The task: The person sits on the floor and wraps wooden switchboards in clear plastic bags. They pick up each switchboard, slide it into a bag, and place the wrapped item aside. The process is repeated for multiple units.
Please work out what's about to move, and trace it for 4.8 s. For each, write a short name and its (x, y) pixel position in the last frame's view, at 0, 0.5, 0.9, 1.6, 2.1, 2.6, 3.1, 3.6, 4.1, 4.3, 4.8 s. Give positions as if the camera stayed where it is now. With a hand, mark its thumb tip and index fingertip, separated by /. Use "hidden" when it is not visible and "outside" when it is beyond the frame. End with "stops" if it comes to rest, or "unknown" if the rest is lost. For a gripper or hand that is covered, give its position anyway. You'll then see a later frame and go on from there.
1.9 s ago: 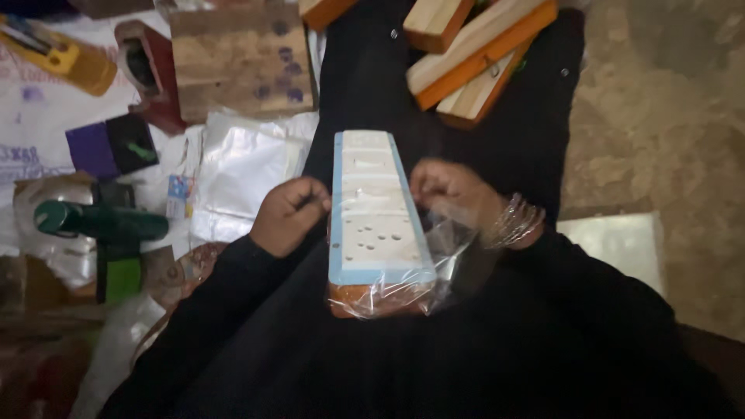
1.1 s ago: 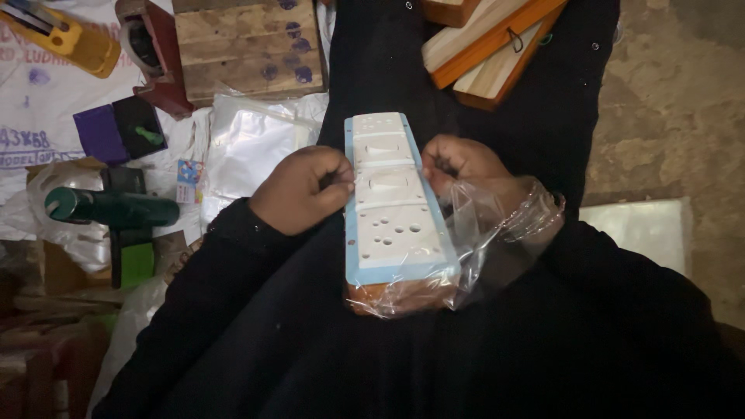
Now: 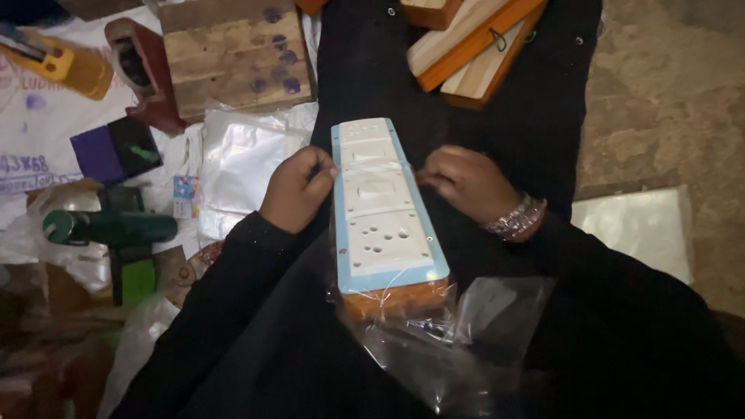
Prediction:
wooden switchboard with blue and white face: (383, 215) (393, 203) (402, 184) (411, 178) (414, 176) (408, 190) (403, 200) (391, 197) (366, 203) (356, 203) (329, 195)
clear plastic bag: (419, 312) (432, 279) (438, 244) (449, 234) (451, 233) (444, 264) (429, 265) (410, 246) (373, 243) (360, 243) (330, 217)
left hand: (332, 172)/(330, 172) (338, 164)/(336, 168) (347, 173)/(350, 172) (352, 158)/(349, 159) (353, 159)/(351, 161) (346, 160)/(342, 160) (341, 148)/(338, 141) (341, 149)/(338, 148) (321, 149)/(322, 150) (312, 149)/(314, 149) (304, 119)/(302, 122)
right hand: (427, 181)/(428, 178) (427, 176)/(424, 171) (433, 155)/(430, 156) (435, 149)/(430, 148) (438, 146)/(432, 150) (420, 142)/(418, 145) (412, 142)/(412, 141) (402, 136)/(402, 132) (387, 137)/(388, 133) (382, 137)/(379, 133) (363, 116)/(362, 113)

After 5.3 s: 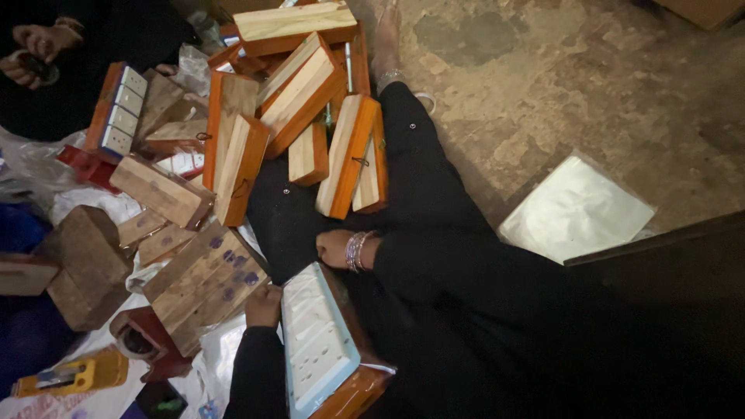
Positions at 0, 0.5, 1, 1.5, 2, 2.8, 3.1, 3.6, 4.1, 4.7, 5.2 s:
wooden switchboard with blue and white face: (327, 345) (328, 345) (316, 328) (273, 247) (319, 239) (325, 248) (328, 242) (283, 268) (290, 269) (284, 265) (282, 272)
clear plastic bag: (334, 357) (334, 356) (320, 330) (273, 247) (320, 246) (326, 255) (329, 249) (287, 276) (295, 275) (289, 271) (288, 276)
left hand: (280, 280)/(280, 284) (299, 327)/(276, 302) (290, 301)/(285, 279) (308, 294)/(283, 274) (327, 301)/(299, 271) (323, 338)/(315, 331) (315, 334)/(304, 325) (309, 336)/(289, 324) (323, 334)/(313, 325) (325, 333)/(320, 327) (329, 332)/(323, 330)
right hand: (322, 254)/(322, 254) (347, 304)/(307, 270) (326, 309)/(298, 286) (313, 279)/(298, 246) (329, 254)/(322, 256) (339, 269)/(343, 234) (345, 260)/(346, 229) (314, 289)/(306, 251) (316, 287)/(307, 250) (326, 289)/(317, 260) (325, 288)/(319, 265)

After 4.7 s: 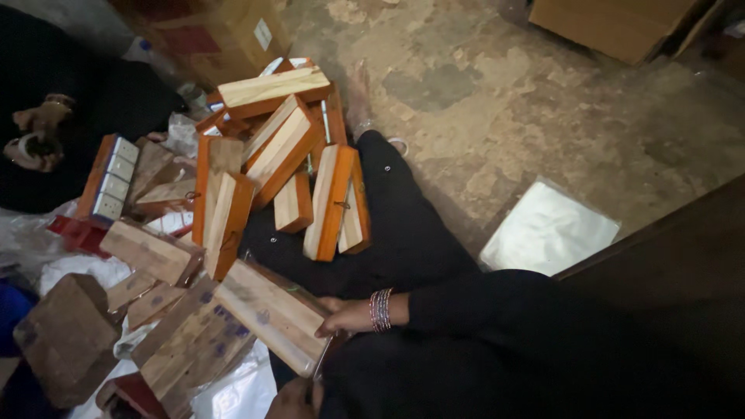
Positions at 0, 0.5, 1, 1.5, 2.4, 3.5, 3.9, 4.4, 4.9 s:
wooden switchboard with blue and white face: (275, 315) (273, 323) (222, 348) (259, 365) (274, 381) (268, 357) (269, 294) (279, 287) (290, 278)
clear plastic bag: (279, 321) (279, 326) (228, 350) (259, 365) (274, 381) (268, 357) (272, 300) (283, 292) (295, 283)
left hand: (321, 383)/(315, 377) (325, 382)/(319, 381) (248, 348)/(249, 347) (292, 346)/(288, 328) (251, 339)/(237, 325) (292, 365)/(263, 350) (307, 352)/(284, 335) (294, 336)/(286, 325) (330, 343)/(300, 328)
right hand: (318, 336)/(308, 307) (317, 335)/(310, 312) (336, 364)/(297, 317) (319, 385)/(273, 332) (311, 413)/(272, 342) (309, 374)/(286, 322) (318, 343)/(301, 288) (327, 328)/(316, 287) (336, 311)/(328, 266)

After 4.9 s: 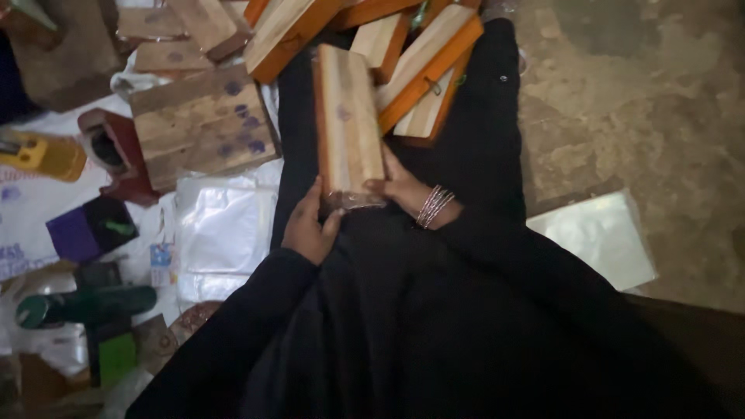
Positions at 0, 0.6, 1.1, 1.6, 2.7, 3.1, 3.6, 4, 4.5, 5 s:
wooden switchboard with blue and white face: (348, 126) (351, 127) (311, 133) (227, 110) (165, 56) (180, 44) stops
clear plastic bag: (349, 134) (352, 136) (314, 141) (232, 117) (169, 60) (185, 48) stops
orange-sided wooden switchboard with wire loop: (428, 68) (428, 68) (428, 68) (428, 68) (428, 68) (428, 68) (420, 81) (414, 89) (421, 84) (361, 157)
left hand: (338, 210)/(317, 179) (331, 192)/(330, 190) (338, 198)/(343, 187) (253, 156)/(251, 155) (209, 100)/(188, 85) (380, 131)/(377, 108) (392, 141)/(364, 107) (389, 143)/(360, 113) (358, 151)/(342, 82) (291, 210)/(287, 141)
right hand: (363, 187)/(373, 138) (380, 178)/(382, 143) (379, 214)/(375, 148) (381, 205)/(367, 180) (375, 210)/(365, 202) (368, 214)/(360, 210) (359, 226)/(354, 218) (361, 215)/(350, 206) (447, 140)/(425, 140) (427, 133)/(409, 121)

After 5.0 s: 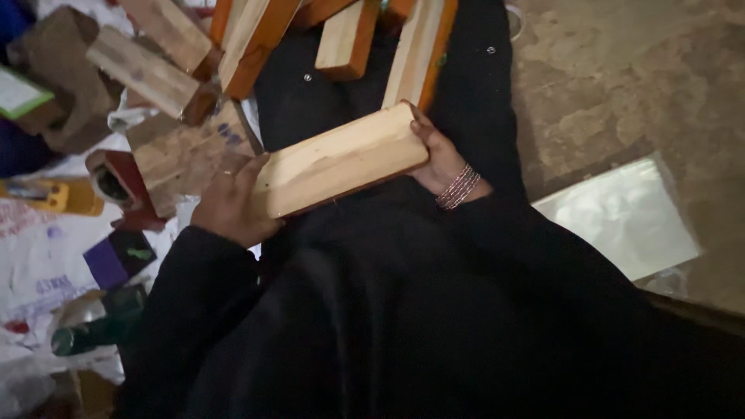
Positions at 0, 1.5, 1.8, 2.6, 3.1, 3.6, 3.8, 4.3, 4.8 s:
orange-sided wooden switchboard with wire loop: (338, 163) (321, 165) stops
left hand: (282, 222)/(266, 155) (346, 205)/(342, 181) (345, 200)/(340, 179) (336, 205)/(316, 167) (337, 203)/(317, 163) (333, 204)/(319, 162) (327, 207)/(320, 160) (332, 204)/(325, 165) (331, 205)/(326, 181)
right hand: (416, 121)/(400, 108) (393, 123)/(388, 126) stops

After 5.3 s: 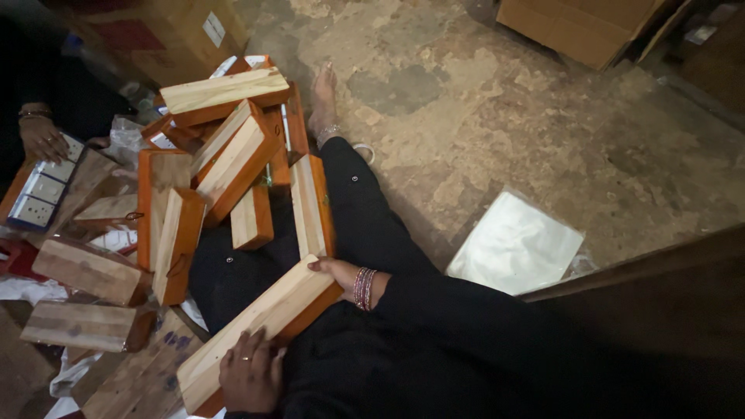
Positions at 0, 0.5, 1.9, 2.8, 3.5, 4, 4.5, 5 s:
orange-sided wooden switchboard with wire loop: (260, 332) (259, 331) (269, 315) (260, 330) stops
left hand: (282, 353)/(269, 340) (277, 346)/(267, 342) outside (294, 347)/(263, 308) (280, 366)/(256, 310) (274, 367)/(256, 309) (284, 352)/(255, 307) (283, 352)/(256, 306)

